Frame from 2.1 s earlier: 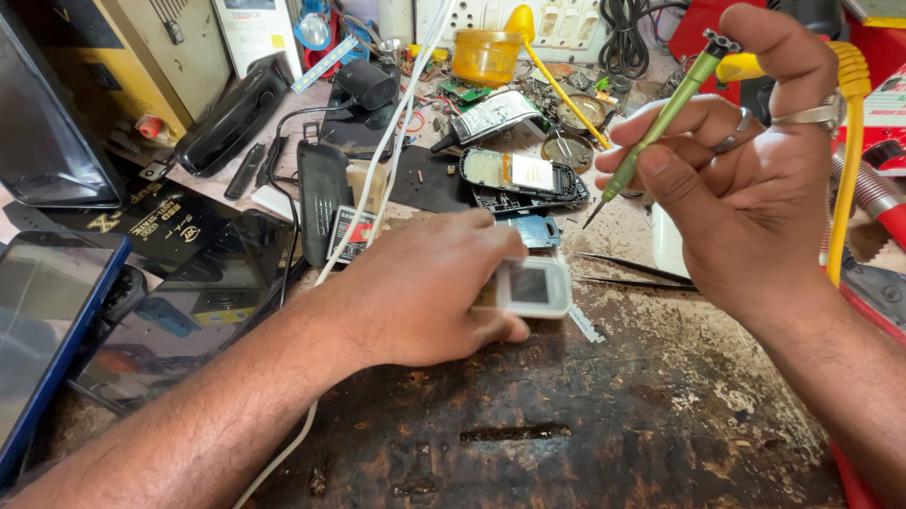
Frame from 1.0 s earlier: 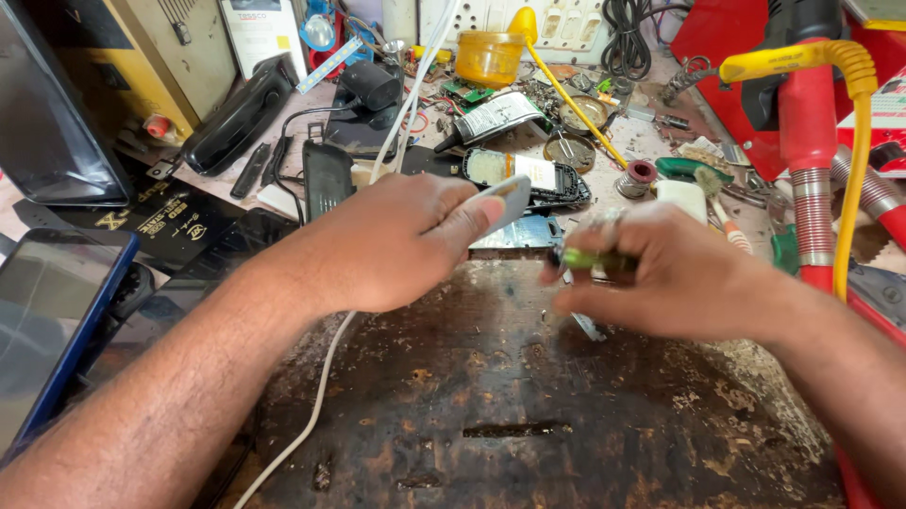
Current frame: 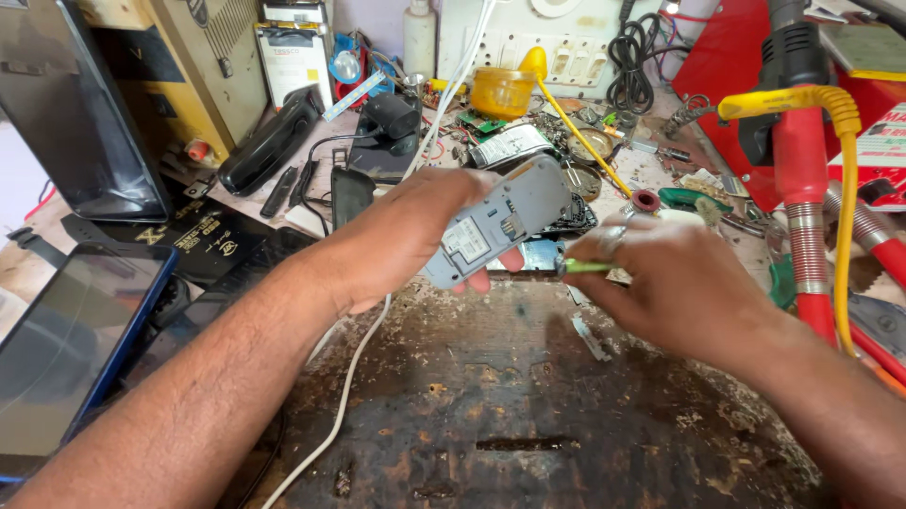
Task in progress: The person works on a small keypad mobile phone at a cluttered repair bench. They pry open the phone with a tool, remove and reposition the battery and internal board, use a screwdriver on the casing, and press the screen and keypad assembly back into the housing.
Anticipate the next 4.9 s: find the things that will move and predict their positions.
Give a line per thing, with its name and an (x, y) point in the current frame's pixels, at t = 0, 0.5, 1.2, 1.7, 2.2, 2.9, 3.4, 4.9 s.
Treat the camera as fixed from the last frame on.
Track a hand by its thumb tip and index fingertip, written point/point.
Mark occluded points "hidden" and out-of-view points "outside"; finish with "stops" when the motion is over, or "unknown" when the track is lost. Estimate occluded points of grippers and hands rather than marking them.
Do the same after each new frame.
green precision screwdriver: (590, 266) (652, 206) (623, 213) (612, 214) (607, 210) (650, 186) (719, 196) (646, 229)
grey phone rear housing: (495, 222) (516, 233) (549, 236) (552, 239) (551, 234) (510, 269) (507, 304) (537, 243)
left hand: (484, 171)/(519, 223) (530, 241)/(550, 228) (563, 266)/(557, 194) (560, 275)/(552, 202) (552, 268)/(549, 203) (553, 252)/(558, 212) (561, 280)/(571, 249) (555, 272)/(553, 175)
right hand: (567, 279)/(565, 252) (618, 225)/(608, 204) (593, 242)/(607, 253) (591, 237)/(597, 243) (585, 228)/(584, 257) (653, 197)/(629, 187) (691, 205)/(696, 189) (578, 248)/(593, 208)

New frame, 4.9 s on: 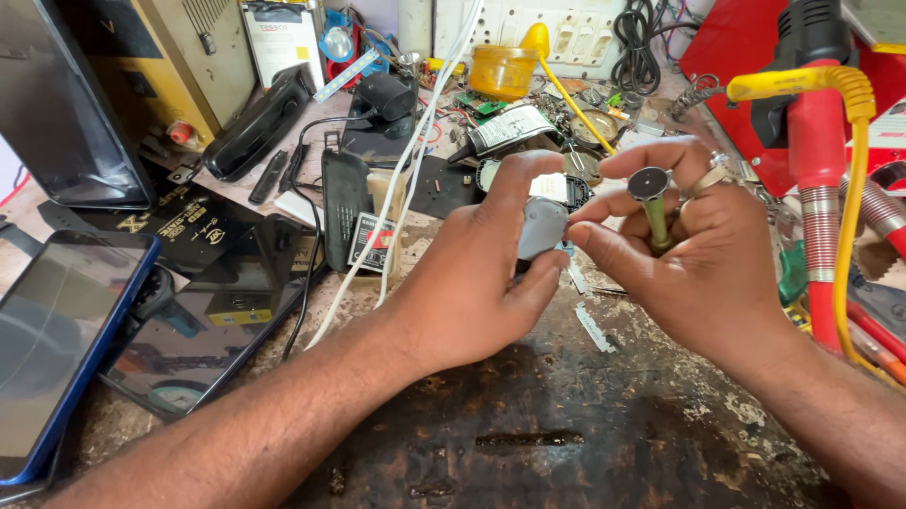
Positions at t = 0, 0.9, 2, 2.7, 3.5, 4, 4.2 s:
green precision screwdriver: (655, 215) (632, 240) (623, 218) (597, 241) (627, 207) hidden hidden
grey phone rear housing: (539, 230) (559, 244) (536, 203) (512, 208) (562, 250) (584, 244) (586, 247)
left hand: (558, 261)/(558, 157) (567, 272)/(580, 218) (548, 225)/(538, 163) (542, 228)/(529, 176) (575, 245)/(573, 165) (598, 281)/(587, 176) (600, 280)/(602, 159)
right hand: (582, 236)/(599, 193) (600, 245)/(623, 190) (601, 237)/(597, 197) (581, 265)/(578, 228) (624, 222)/(646, 208) (609, 240)/(593, 207) (609, 241)/(599, 218)

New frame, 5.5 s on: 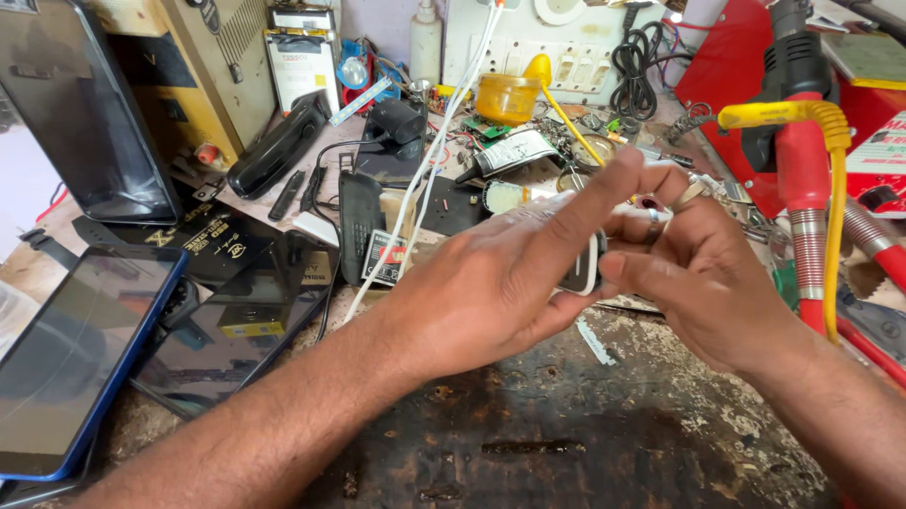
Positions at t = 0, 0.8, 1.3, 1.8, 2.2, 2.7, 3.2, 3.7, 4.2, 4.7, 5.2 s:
grey phone rear housing: (600, 263) (569, 215) (594, 258) (593, 266) (595, 263) (603, 270) (673, 238) (703, 270) hidden hidden hidden
white phone front cover: (578, 266) (549, 208) (574, 248) (571, 257) (574, 255) (581, 254) (553, 219) (535, 212) (545, 217) (545, 230) (507, 176)
blue phone circuit board with screen and keypad: hidden hidden hidden hidden hidden hidden (563, 219) (545, 229) (555, 217) (553, 230) (514, 176)
left hand: (577, 322)/(605, 167) (571, 277)/(530, 150) (578, 322)/(563, 194) (575, 330)/(557, 206) (568, 325)/(561, 207) (562, 327)/(559, 219) (544, 272)/(556, 213) (527, 225)/(566, 222) (553, 231)/(524, 158) (566, 253)/(514, 155) (545, 206)/(474, 109)
right hand: (624, 265)/(619, 192) (590, 295)/(594, 198) (605, 259)/(593, 177) (608, 247)/(599, 187) (617, 218)/(599, 188) (605, 241)/(590, 193) (663, 197)/(624, 162) (669, 226)/(705, 193) (575, 295)/(598, 233) (583, 312)/(595, 245) (598, 273)/(604, 217)

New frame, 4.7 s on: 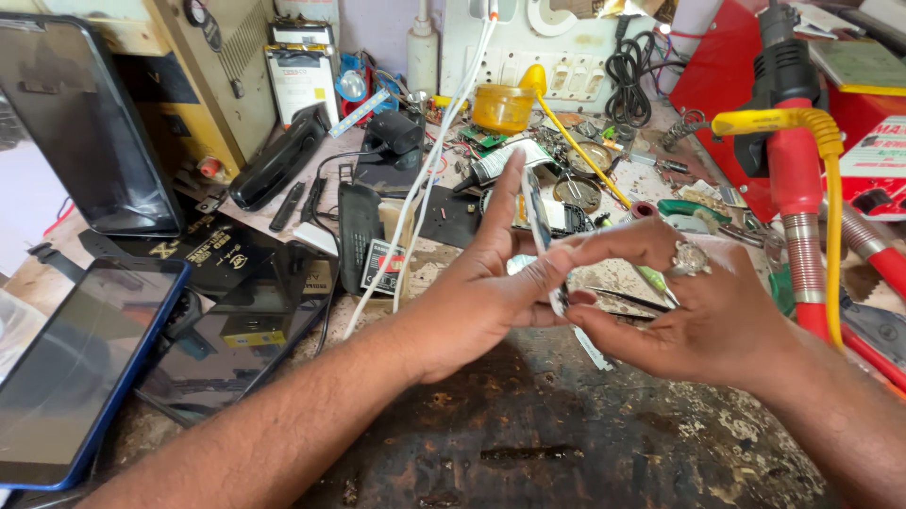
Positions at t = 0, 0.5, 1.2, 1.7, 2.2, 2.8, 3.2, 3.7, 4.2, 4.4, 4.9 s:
white phone front cover: (539, 238) (501, 186) (510, 180) (514, 210) (539, 208) (552, 223) (542, 221) (530, 218) (545, 221) (549, 222) (541, 229)
blue phone circuit board with screen and keypad: (546, 238) (508, 186) (495, 188) (499, 214) (525, 214) (537, 221) (534, 222) (523, 221) (527, 214) (532, 218) (521, 215)
left hand: (559, 260)/(508, 165) (538, 215)/(468, 122) (513, 216)/(457, 112) (527, 242)/(474, 142) (545, 244)/(457, 139) (571, 282)/(470, 134) (555, 285)/(467, 124) (553, 284)/(467, 131) (546, 243)/(500, 117) (540, 236)/(502, 118) (533, 240)/(499, 133)
right hand: (577, 318)/(588, 253) (591, 280)/(596, 225) (641, 212)/(629, 193) (568, 289)/(538, 242) (586, 281)/(564, 236) (592, 292)/(620, 224) (578, 301)/(611, 260) (565, 302)/(590, 237) (571, 303)/(604, 240) (576, 304)/(611, 235) (573, 309)/(590, 227)

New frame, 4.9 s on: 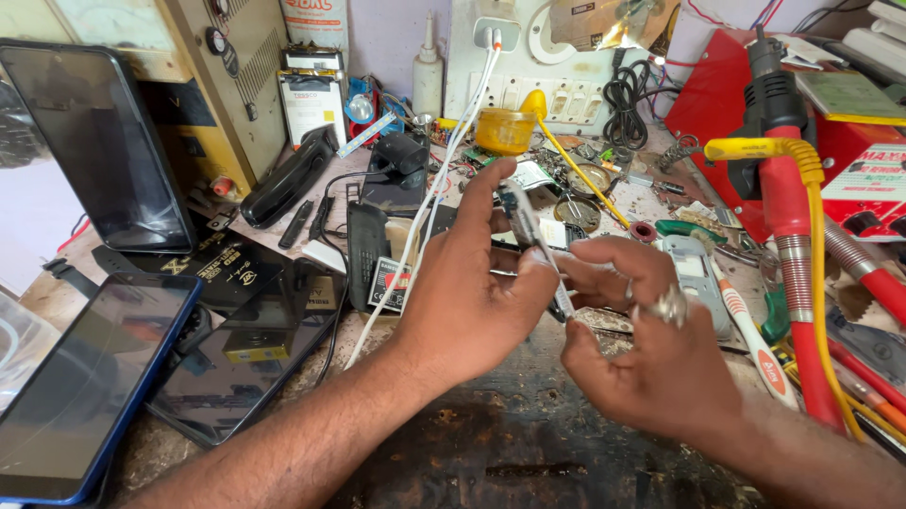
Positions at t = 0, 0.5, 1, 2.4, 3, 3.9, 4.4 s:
white phone front cover: (545, 252) (589, 258) (591, 264) (668, 242) hidden hidden hidden
blue phone circuit board with screen and keypad: (527, 238) (570, 275) (573, 271) (485, 208) (564, 232) (560, 252) (566, 252)
left hand: (538, 262)/(505, 160) (565, 317)/(542, 183) (565, 330)/(523, 196) (468, 205)/(470, 140) (544, 241)/(525, 159) (574, 292)/(575, 191) (569, 291)/(568, 198)
right hand: (576, 329)/(593, 250) (612, 287)/(608, 290) (597, 281)/(620, 223) (670, 229)/(669, 198) (584, 286)/(598, 230) (615, 268)/(622, 246) (618, 263)/(623, 204)

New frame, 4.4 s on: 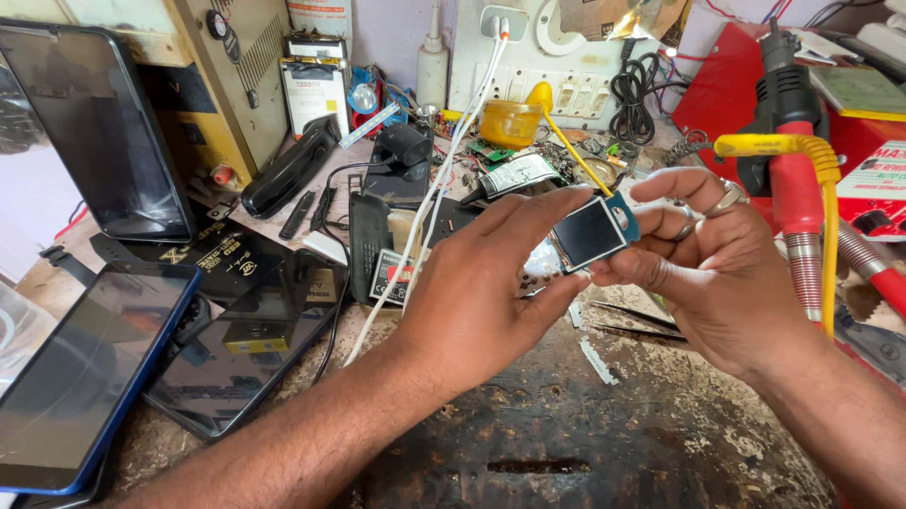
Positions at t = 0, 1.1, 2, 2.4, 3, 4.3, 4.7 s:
blue phone circuit board with screen and keypad: (573, 245) (578, 264) (596, 258) (605, 258) (606, 266) (586, 289) (592, 294)
left hand: (576, 284)/(578, 189) (580, 282)/(604, 194) (592, 302)/(629, 206) (603, 304)/(632, 208) (609, 308)/(632, 205) (570, 325)/(567, 273) (562, 319)/(566, 278)
right hand: (626, 257)/(632, 197) (630, 251)/(650, 216) (638, 249)/(634, 235) (642, 249)/(640, 235) (643, 247)/(637, 236) (617, 290)/(625, 288) (611, 287)/(620, 282)

